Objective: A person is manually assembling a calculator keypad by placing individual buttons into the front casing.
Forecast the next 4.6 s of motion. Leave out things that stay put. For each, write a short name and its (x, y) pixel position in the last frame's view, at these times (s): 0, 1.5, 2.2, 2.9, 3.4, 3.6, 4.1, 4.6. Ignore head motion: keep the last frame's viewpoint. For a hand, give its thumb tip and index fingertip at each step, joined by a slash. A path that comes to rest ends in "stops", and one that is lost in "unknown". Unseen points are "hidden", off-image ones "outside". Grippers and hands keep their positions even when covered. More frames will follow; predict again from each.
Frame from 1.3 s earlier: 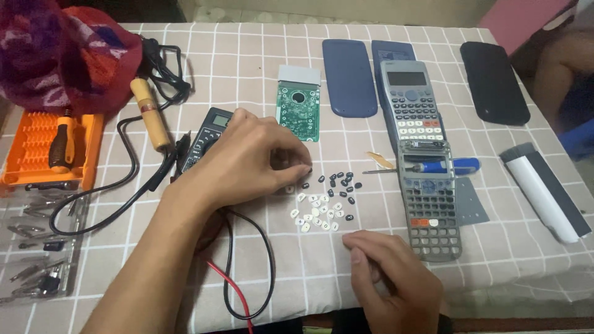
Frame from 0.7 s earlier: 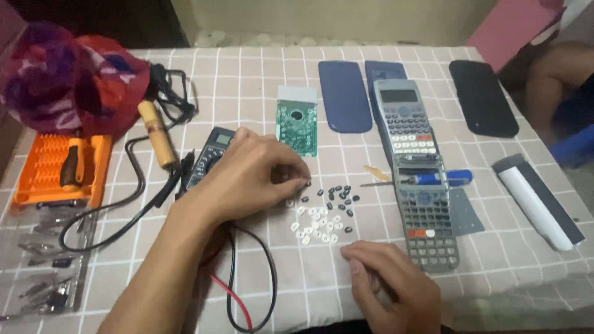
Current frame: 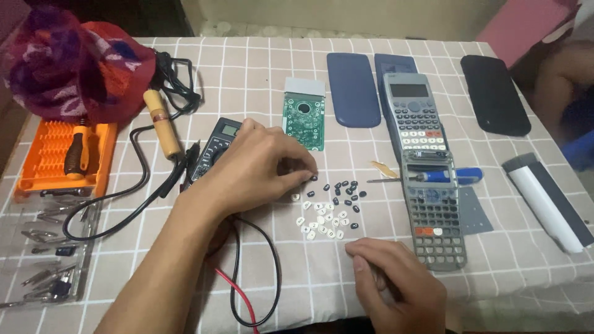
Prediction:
right hand: (358, 259)/(347, 251) outside (373, 263)/(370, 245) (349, 274)/(344, 265) (349, 276)/(343, 257) (350, 264)/(345, 246) (343, 226)/(338, 217) (332, 225)/(330, 221)

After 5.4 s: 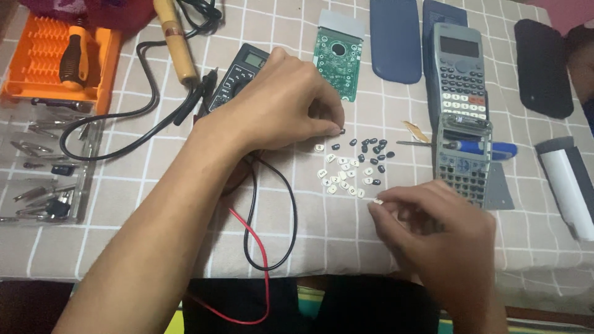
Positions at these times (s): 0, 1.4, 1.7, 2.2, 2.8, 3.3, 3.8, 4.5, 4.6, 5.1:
white calculator button: (378, 201) hidden hidden hidden (487, 218) (464, 209) stops
right hand: (373, 207)/(381, 203) (379, 228)/(369, 224) (379, 214)/(377, 214) (382, 224)/(373, 215) (483, 229)/(485, 214) (465, 219)/(463, 202) (475, 220)/(471, 200) (466, 212)/(467, 207) (464, 217)/(466, 208) (464, 218)/(471, 211)

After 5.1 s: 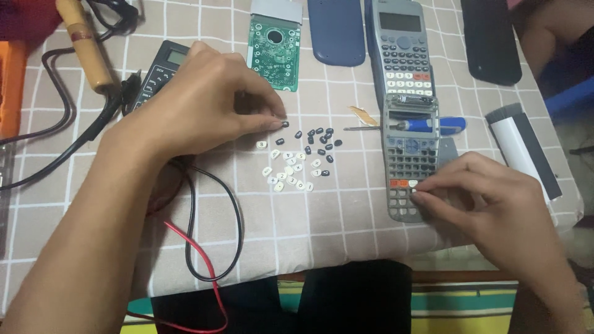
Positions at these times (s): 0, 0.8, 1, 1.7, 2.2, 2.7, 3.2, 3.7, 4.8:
white calculator button: hidden (291, 180) (291, 180) (291, 180) (291, 180) (291, 180) (290, 182) (319, 132) (322, 107)
left hand: (281, 127)/(280, 124) (278, 128)/(278, 125) (277, 127)/(277, 125) (279, 128)/(277, 124) (281, 127)/(278, 124) (279, 127)/(277, 124) (278, 124)/(275, 125) (299, 105)/(300, 111) (318, 103)/(329, 107)
right hand: (416, 201)/(421, 193) (422, 197)/(420, 187) (419, 197)/(419, 191) (421, 200)/(421, 191) (424, 195)/(425, 186) (419, 192)/(418, 182) (287, 193)/(293, 176) (317, 138)/(321, 126) (319, 103)/(327, 88)

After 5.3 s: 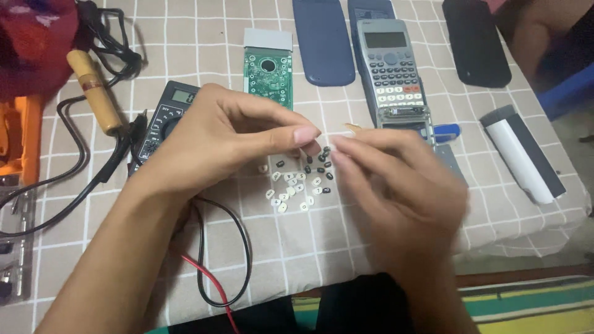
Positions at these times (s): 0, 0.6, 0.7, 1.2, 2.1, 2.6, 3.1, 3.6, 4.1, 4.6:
white calculator button: (331, 147) (425, 207) (420, 209) (415, 207) (416, 212) (415, 212) (419, 201) stops
left hand: (309, 139)/(319, 139) (305, 132)/(312, 121) (305, 131)/(311, 119) (307, 134)/(312, 122) (299, 125)/(305, 115) (290, 127)/(291, 127) (290, 132)/(291, 131) (288, 131)/(287, 133) (277, 129)/(277, 137) (252, 141)/(258, 140)
right hand: (341, 150)/(340, 138) (433, 221)/(426, 207) (430, 221)/(421, 209) (426, 221)/(416, 207) (426, 233)/(417, 217) (410, 237)/(418, 210) (413, 227)/(423, 199) (402, 234)/(417, 205) (318, 232)/(313, 224) (326, 231)/(325, 222)

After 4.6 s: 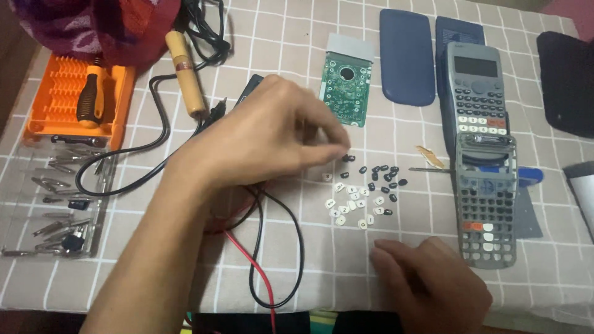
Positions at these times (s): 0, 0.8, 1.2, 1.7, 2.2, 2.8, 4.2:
white calculator button: (328, 176) (328, 176) (355, 172) (400, 191) (403, 195) (401, 211) (502, 228)
left hand: (343, 151)/(347, 151) (333, 180)/(339, 177) (361, 180)/(369, 173) (405, 199)/(419, 189) (409, 205)/(434, 174) (417, 216)/(440, 181) (399, 207)/(421, 165)
right hand: (381, 254)/(378, 243) (382, 248)/(384, 246) (390, 249)/(386, 245) (421, 232)/(431, 215) (417, 205)/(424, 193) (410, 213)/(421, 205) (510, 239)/(509, 228)

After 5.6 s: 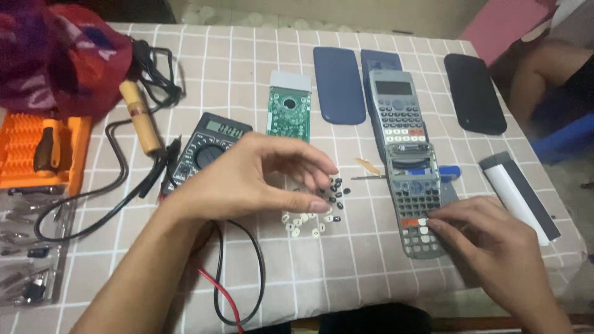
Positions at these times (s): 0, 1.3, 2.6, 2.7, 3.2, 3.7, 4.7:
left hand: (321, 215)/(335, 178) (307, 175)/(330, 161) (297, 172)/(306, 171) (297, 176)/(303, 180) (295, 211)/(299, 201) (294, 205)/(295, 205) (293, 207)/(304, 202)
right hand: (434, 229)/(431, 222) (433, 227)/(433, 218) (339, 188)/(338, 182) (338, 189)/(337, 182) (337, 190)/(336, 185) (334, 194)/(331, 187) (331, 196)/(330, 188)

